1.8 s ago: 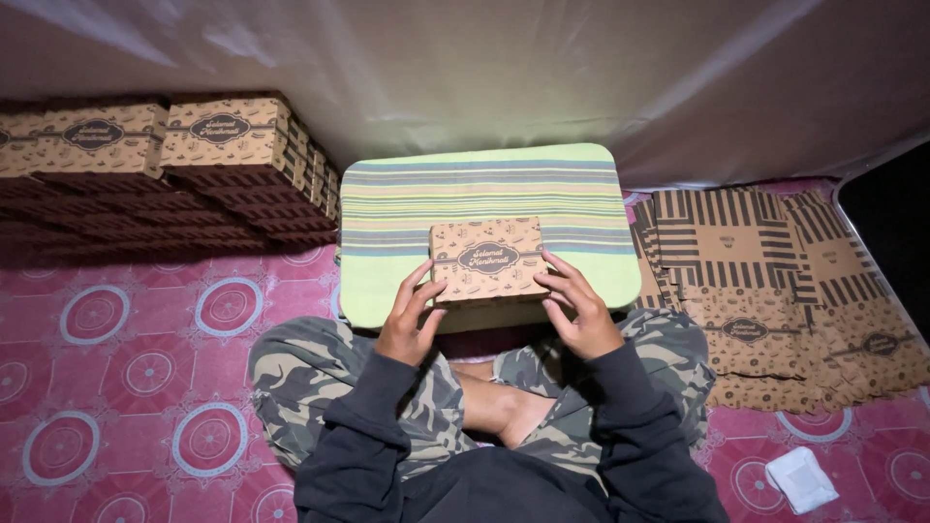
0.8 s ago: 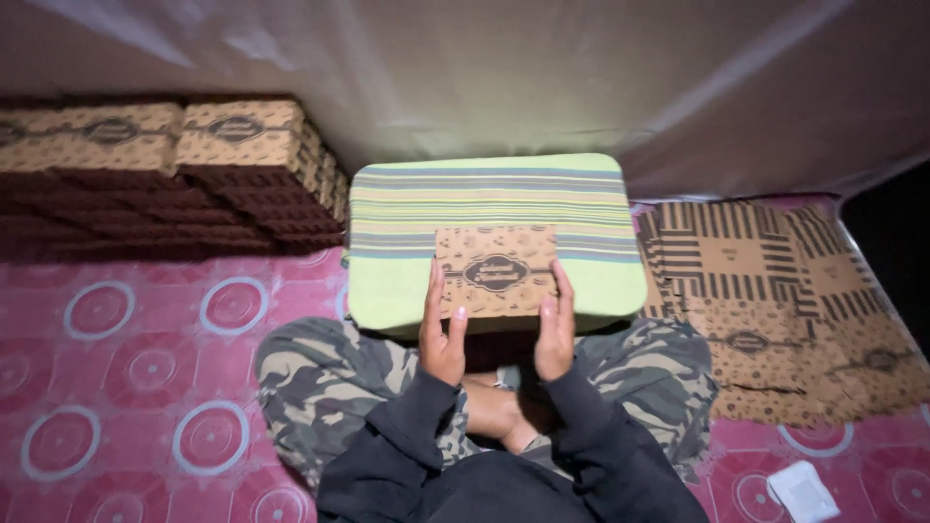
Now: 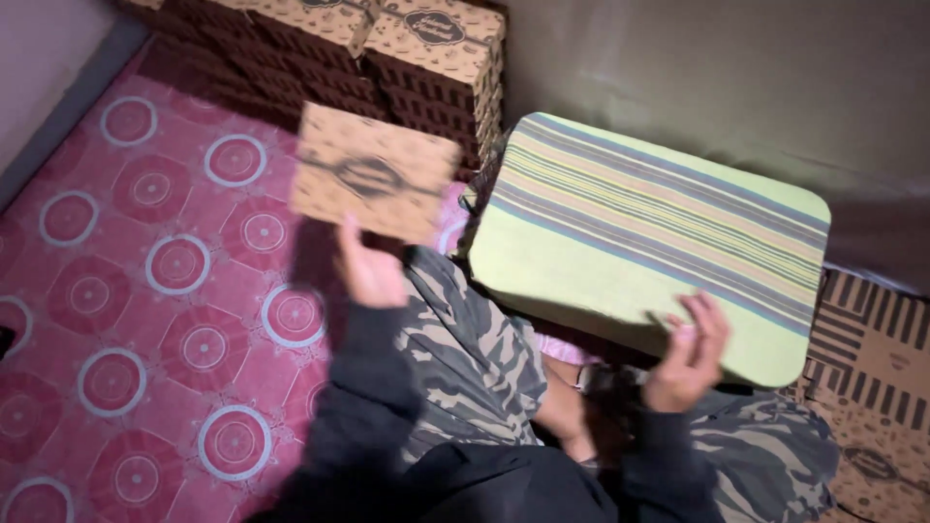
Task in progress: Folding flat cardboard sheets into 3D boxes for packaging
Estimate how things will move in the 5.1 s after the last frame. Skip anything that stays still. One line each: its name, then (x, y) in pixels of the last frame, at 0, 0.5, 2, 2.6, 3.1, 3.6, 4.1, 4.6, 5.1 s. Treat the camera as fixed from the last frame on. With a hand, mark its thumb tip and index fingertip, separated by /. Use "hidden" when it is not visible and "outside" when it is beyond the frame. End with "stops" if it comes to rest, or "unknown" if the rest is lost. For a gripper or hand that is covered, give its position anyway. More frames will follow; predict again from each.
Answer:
folded printed cardboard box: (372, 176) (298, 196) (284, 132) stops
flat die-cut cardboard box sheet: (886, 407) (886, 407) (886, 407) (835, 354) (862, 414) (851, 394) (916, 363) outside outside
left hand: (353, 205)/(343, 196) (271, 217)/(280, 221) (343, 164)/(329, 141) (491, 218)/(480, 182) (525, 235)/(522, 202) (512, 238)/(507, 205) (509, 237)/(504, 204) (508, 237)/(502, 204) (576, 280)/(582, 252)
right hand: (689, 323)/(692, 298) (682, 314)/(680, 300) (726, 342)/(731, 330) (777, 387)/(826, 382) (785, 416)/(838, 412) (822, 404)/(820, 406) outside outside outside

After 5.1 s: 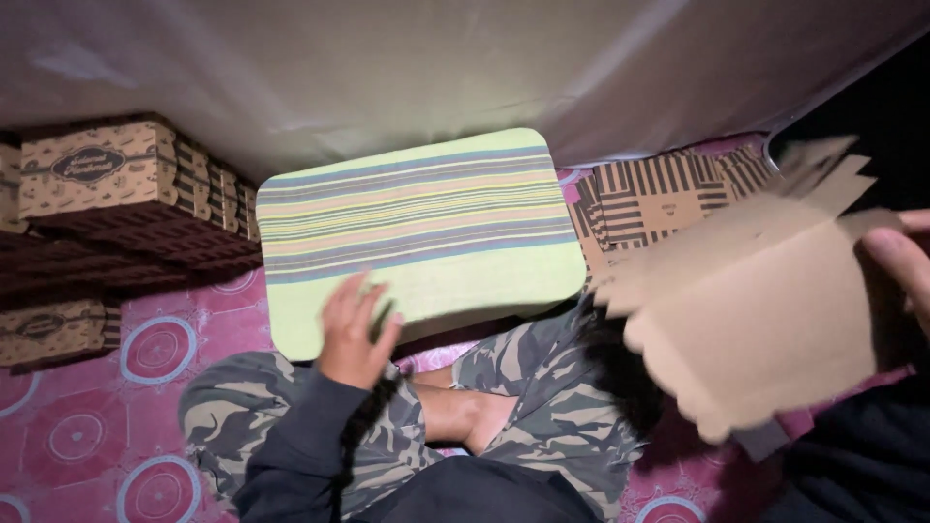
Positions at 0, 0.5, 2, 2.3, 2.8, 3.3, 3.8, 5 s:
flat die-cut cardboard box sheet: (756, 291) (605, 434) (436, 234) (435, 235) (434, 232) (429, 232) (419, 213) (423, 216)
left hand: (397, 315)/(389, 287) (410, 358)/(427, 308) (323, 244)/(299, 216) (329, 247)/(306, 218) (392, 348)/(379, 278) (342, 285)/(313, 256) (357, 288)/(352, 281) (351, 284)/(313, 266)
right hand: (871, 235)/(865, 227) (746, 396)/(710, 375) (550, 219)/(563, 201) (552, 233)/(558, 201) (495, 276)/(502, 251) (395, 294)/(388, 264) (382, 277)/(373, 234) (433, 280)/(439, 231)

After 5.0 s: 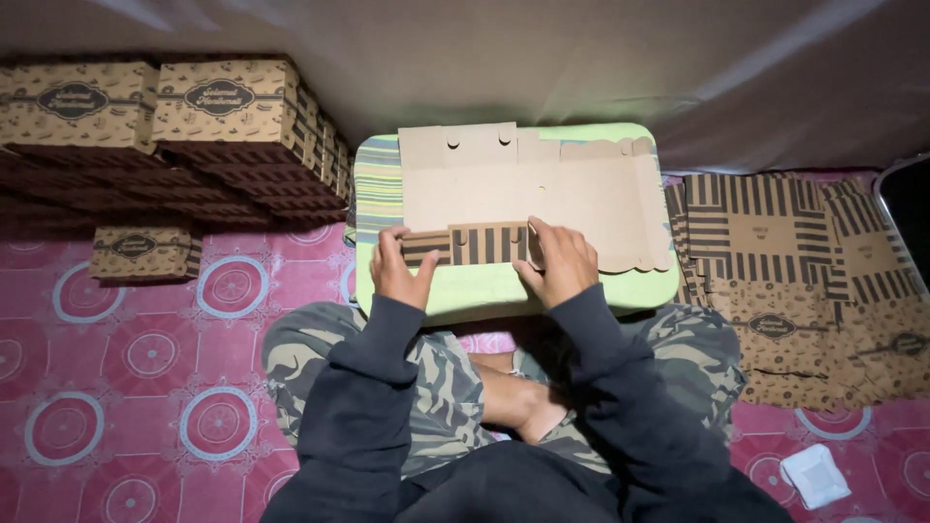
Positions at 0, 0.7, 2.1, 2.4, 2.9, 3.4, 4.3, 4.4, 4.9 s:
flat die-cut cardboard box sheet: (529, 203) (538, 243) (549, 233) (550, 232) (561, 235) (557, 238) (543, 235) stops
left hand: (437, 258)/(406, 235) (503, 355)/(489, 330) (489, 351)/(498, 339) (490, 336)/(503, 325) (516, 340)/(531, 331) (503, 336)/(496, 310) (452, 293)/(406, 265) (460, 288)/(416, 258) (465, 328)/(441, 300)
right hand: (517, 268)/(533, 220) (568, 312)/(571, 321) (549, 370)/(549, 344) (577, 348)/(568, 331) (571, 345)/(558, 331) (584, 344)/(600, 321) (612, 324)/(628, 304) (610, 323)/(619, 306) (606, 339)/(641, 316)

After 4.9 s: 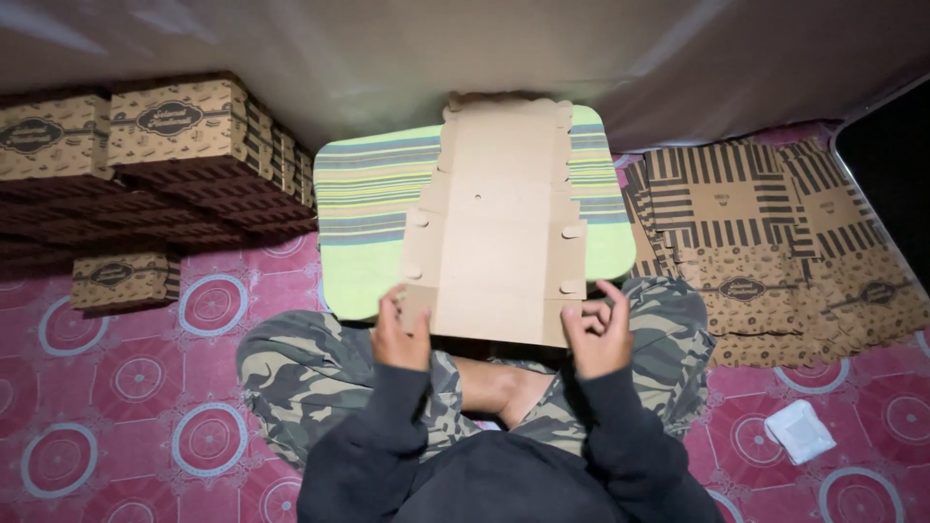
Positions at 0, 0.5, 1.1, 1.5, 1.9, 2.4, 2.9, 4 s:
flat die-cut cardboard box sheet: (498, 216) (494, 238) (492, 240) (490, 225) (488, 224) (484, 204) stops
left hand: (431, 314)/(405, 288) (455, 346)/(452, 333) (479, 366)/(465, 336) (462, 325)/(438, 306) (456, 318)/(407, 320) (451, 290)/(418, 281) (437, 295)/(422, 277) (444, 288)/(432, 279)
right hand: (569, 310)/(600, 284) (546, 348)/(556, 315) (577, 336)/(589, 306) (574, 299)/(575, 274) (572, 294)/(575, 274) (500, 291)/(505, 278) (454, 298)/(458, 294) (454, 299)/(450, 287)

